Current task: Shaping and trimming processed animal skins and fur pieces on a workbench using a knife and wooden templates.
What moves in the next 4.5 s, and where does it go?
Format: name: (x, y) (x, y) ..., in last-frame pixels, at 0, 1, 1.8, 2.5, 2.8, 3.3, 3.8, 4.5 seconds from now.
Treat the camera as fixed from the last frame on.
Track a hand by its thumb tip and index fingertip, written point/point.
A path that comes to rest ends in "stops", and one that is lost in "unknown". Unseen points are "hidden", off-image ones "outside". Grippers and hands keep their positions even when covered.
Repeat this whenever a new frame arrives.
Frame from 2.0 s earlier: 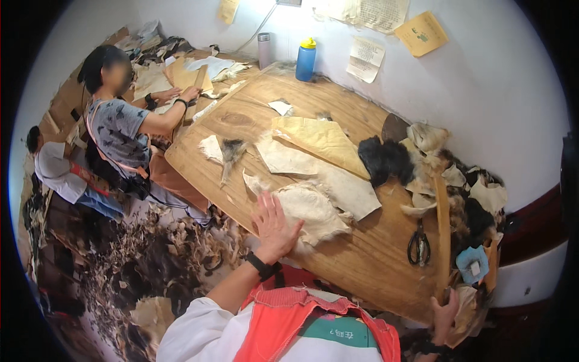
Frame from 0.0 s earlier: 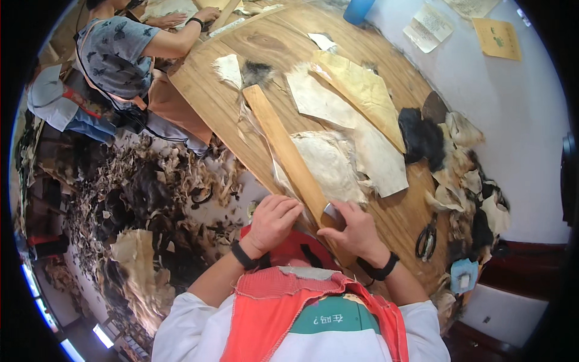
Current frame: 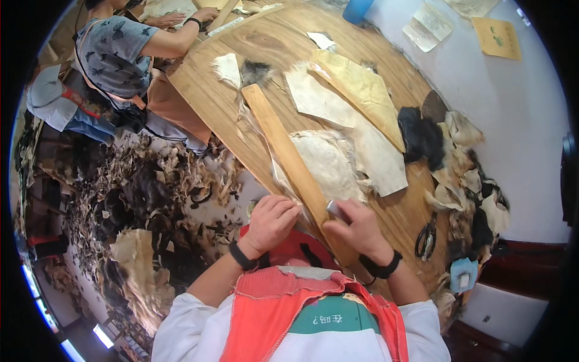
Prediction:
long wooden ruler: (291, 163) (234, 106) (234, 106) (234, 106) (234, 106) (391, 149) (419, 175) (419, 175)
metal fur knife: (336, 210) (322, 205) (293, 140) (270, 91) (311, 162) (393, 194) (405, 202) (419, 213)
small cream fur pelt: (324, 167) (318, 164) (299, 124) (299, 124) (299, 124) (299, 124) (343, 170) (303, 155)
long cream fur strip: hidden hidden (289, 197) (169, 131) hidden hidden hidden hidden
left hand: (295, 218)/(299, 207) (292, 207)/(293, 201) (275, 207)/(279, 202) (129, 161)/(133, 150) (169, 178)/(175, 171) (289, 191)/(290, 192) (312, 154)/(312, 155) (282, 127)/(280, 123)
right hand: (329, 225)/(336, 204) (304, 202)/(300, 194) (276, 146)/(276, 144) (260, 102)/(260, 104) (308, 175)/(317, 161) (379, 204)/(393, 193) (406, 207)/(421, 204) (321, 195)/(332, 198)

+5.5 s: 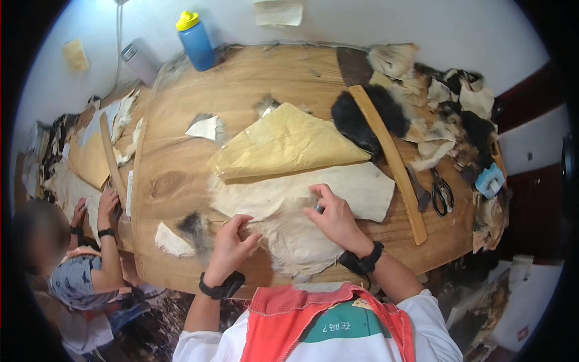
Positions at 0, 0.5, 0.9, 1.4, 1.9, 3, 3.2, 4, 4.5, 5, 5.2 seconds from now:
long wooden ruler: (394, 161) (394, 161) (394, 161) (394, 161) (394, 161) (310, 241) (287, 253) (292, 261) (289, 263) (274, 295) (274, 295)
metal fur knife: (419, 190) (419, 190) (419, 190) (411, 170) (404, 163) (355, 264) (330, 268) (336, 268) (335, 267) (271, 239) (261, 237)
small cream fur pelt: (297, 235) (293, 237) (300, 235) (303, 232) (303, 229) (280, 234) (285, 224) (286, 223) (279, 220) stops
left hand: (255, 235)/(249, 224) (256, 240)/(251, 230) (251, 230)/(244, 225) (251, 224)/(243, 220) (253, 224)/(255, 229) (299, 264)/(300, 270) (301, 265)/(302, 273) (313, 279)/(308, 270) (298, 284)/(295, 280) (254, 243)/(251, 244) (255, 244)/(252, 245)
right hand: (310, 207)/(315, 199) (315, 209)/(318, 203) (307, 201)/(315, 202) (410, 175)/(413, 167) (402, 167)/(405, 160) (350, 268)/(353, 243) (332, 274)/(331, 251) (337, 277)/(342, 257) (338, 277)/(338, 254) (266, 231)/(258, 234) (259, 236)/(254, 235)

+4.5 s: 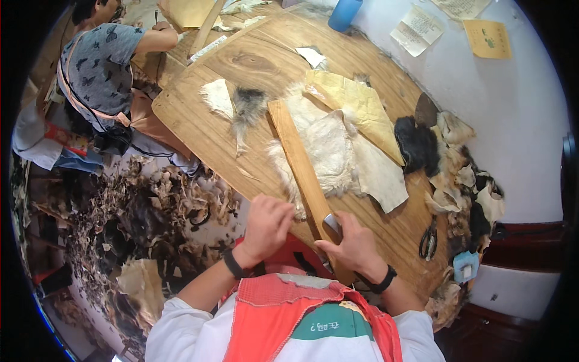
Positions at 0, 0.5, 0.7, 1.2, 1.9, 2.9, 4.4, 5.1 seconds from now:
long wooden ruler: (308, 183) (304, 176) (304, 176) (304, 176) (304, 176) (304, 176) (420, 172) (415, 184)
metal fur knife: (332, 224) (321, 145) (309, 142) (327, 142) (290, 141) (327, 208) (417, 204) (415, 225)
small cream fur pelt: (322, 156) (322, 156) (322, 156) (322, 156) (322, 156) (322, 156) (317, 187) (328, 185)
left hand: (291, 215)/(292, 209) (281, 156)/(278, 154) (281, 157)/(278, 156) (282, 156)/(277, 151) (280, 155)/(276, 154) (234, 185)/(232, 182) (302, 148)/(298, 148) (287, 154)/(284, 150)
right hand: (324, 237)/(338, 218) (312, 145)/(300, 145) (299, 146)/(292, 145) (315, 146)/(306, 145) (284, 154)/(284, 148) (318, 217)/(316, 214) (403, 211)/(410, 210) (357, 217)/(362, 221)

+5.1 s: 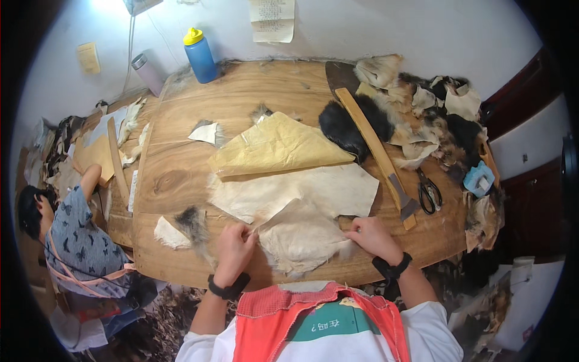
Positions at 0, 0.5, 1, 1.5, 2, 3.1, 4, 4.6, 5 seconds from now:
metal fur knife: (404, 197) (404, 197) (404, 197) (404, 197) (404, 197) (404, 197) (397, 181) (406, 176) (329, 228)
small cream fur pelt: (299, 237) (300, 238) (290, 233) (300, 226) (300, 226) (300, 226) (304, 232) (305, 247) (298, 246)
left hand: (252, 234)/(248, 232) (298, 214)/(296, 179) (254, 232)/(249, 239) (314, 255)/(310, 218) (312, 259)/(313, 222) (313, 258)/(316, 223) (266, 230)/(263, 216) (279, 226)/(276, 219) (286, 213)/(286, 210)
right hand: (346, 234)/(354, 232) (303, 212)/(303, 212) (303, 203)/(306, 205) (322, 214)/(325, 201) (333, 233)/(340, 236) (310, 205)/(311, 200) (387, 176)/(395, 166) (400, 178)/(401, 169) (330, 219)/(316, 211)

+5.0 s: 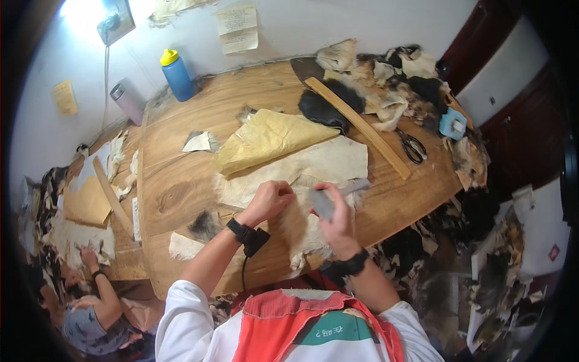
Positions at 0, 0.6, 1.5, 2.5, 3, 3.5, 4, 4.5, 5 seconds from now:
metal fur knife: (335, 195) (314, 188) (312, 217) (314, 223) (318, 228) (372, 180) (366, 168) (391, 173) (391, 173)
small cream fur pelt: (312, 222) (330, 216) (322, 221) (323, 214) (323, 212) (318, 215) (318, 215) (317, 218) (314, 209)
left hand: (291, 197)/(290, 195) (294, 191)/(293, 190) (292, 185)/(292, 188) (289, 229)/(289, 226) (292, 229)/(288, 226) (259, 264)/(259, 263) (288, 248)/(280, 247) (290, 245)/(285, 243) (269, 211)/(264, 212)
right hand: (333, 187)/(319, 184) (304, 188)/(302, 187) (300, 215)/(301, 211) (302, 224)/(302, 215) (306, 228)/(303, 223) (363, 191)/(364, 182) (368, 176)/(374, 172) (326, 192)/(324, 182) (322, 184)/(329, 180)

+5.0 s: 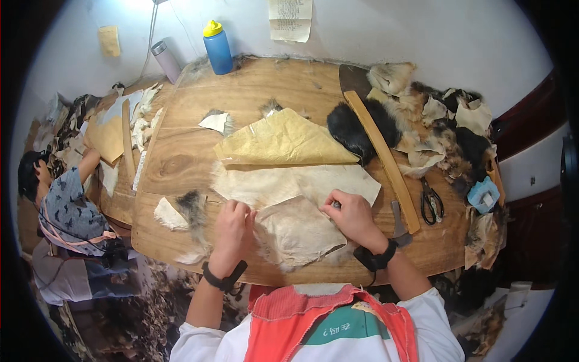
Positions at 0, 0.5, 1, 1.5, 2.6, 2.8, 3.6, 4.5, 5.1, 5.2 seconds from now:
small cream fur pelt: (297, 232) (300, 231) (290, 225) (304, 223) (304, 223) (304, 223) (279, 234) (290, 233) stops
left hand: (256, 214)/(251, 213) (294, 215)/(296, 190) (255, 214)/(244, 206) (315, 244)/(308, 207) (309, 249)/(314, 213) unknown
right hand: (319, 209)/(329, 207) (300, 205)/(304, 208) (299, 195)/(308, 197) (337, 209)/(335, 197) (344, 228)/(340, 220) (324, 224)/(327, 215) (292, 244)/(281, 213) (289, 240)/(282, 208) (344, 214)/(353, 194) (385, 214)/(396, 202)

